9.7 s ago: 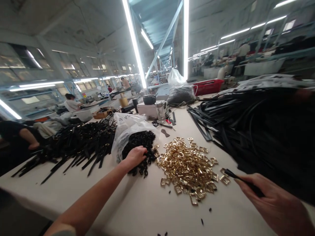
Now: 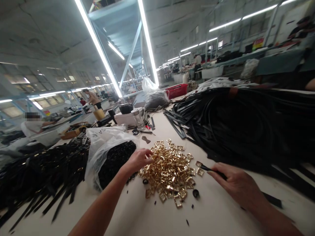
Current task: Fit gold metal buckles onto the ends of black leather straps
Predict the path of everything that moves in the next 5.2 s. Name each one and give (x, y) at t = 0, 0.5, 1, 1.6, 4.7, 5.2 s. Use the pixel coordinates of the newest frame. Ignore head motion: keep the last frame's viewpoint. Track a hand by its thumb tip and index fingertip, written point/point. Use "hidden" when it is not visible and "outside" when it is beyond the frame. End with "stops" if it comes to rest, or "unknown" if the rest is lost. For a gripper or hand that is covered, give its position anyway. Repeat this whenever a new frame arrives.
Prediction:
black leather strap: (218, 173) (215, 173) (214, 172) (200, 188) (194, 192) (192, 191)
gold metal buckle: hidden hidden (164, 147) (172, 174) hidden (186, 188)
left hand: (152, 160)/(152, 157) (174, 155)/(174, 156) (166, 149)/(165, 148) (173, 172)/(169, 170) unknown

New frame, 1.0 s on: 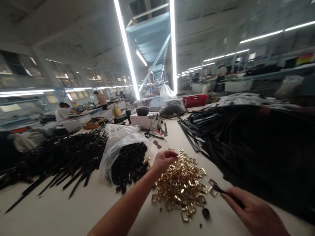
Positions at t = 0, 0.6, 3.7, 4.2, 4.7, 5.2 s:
black leather strap: (231, 197) (214, 208) (207, 210) (205, 208) (205, 211) (203, 210)
gold metal buckle: (177, 155) (184, 185) hidden (198, 204) (199, 208) (199, 210)
left hand: (179, 158)/(179, 157) (186, 183)/(181, 180) unknown
right hand: (223, 196)/(224, 196) (209, 203)/(204, 201) (209, 220)/(203, 207) (199, 213)/(202, 218) (201, 213)/(200, 219) (199, 214)/(204, 226)

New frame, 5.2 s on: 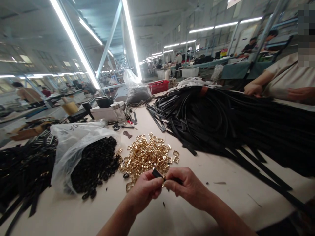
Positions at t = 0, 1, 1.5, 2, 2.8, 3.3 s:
black leather strap: (167, 178) (171, 176) (165, 177) (166, 187) (164, 181) (165, 180)
gold metal buckle: (164, 180) (168, 178) (163, 180) (165, 190) (167, 186) (164, 180)
right hand: (164, 183)/(168, 190) (170, 180)/(169, 187) (168, 198)/(168, 187) (167, 191)/(170, 198) (167, 185)/(169, 197) (166, 185)/(163, 194)

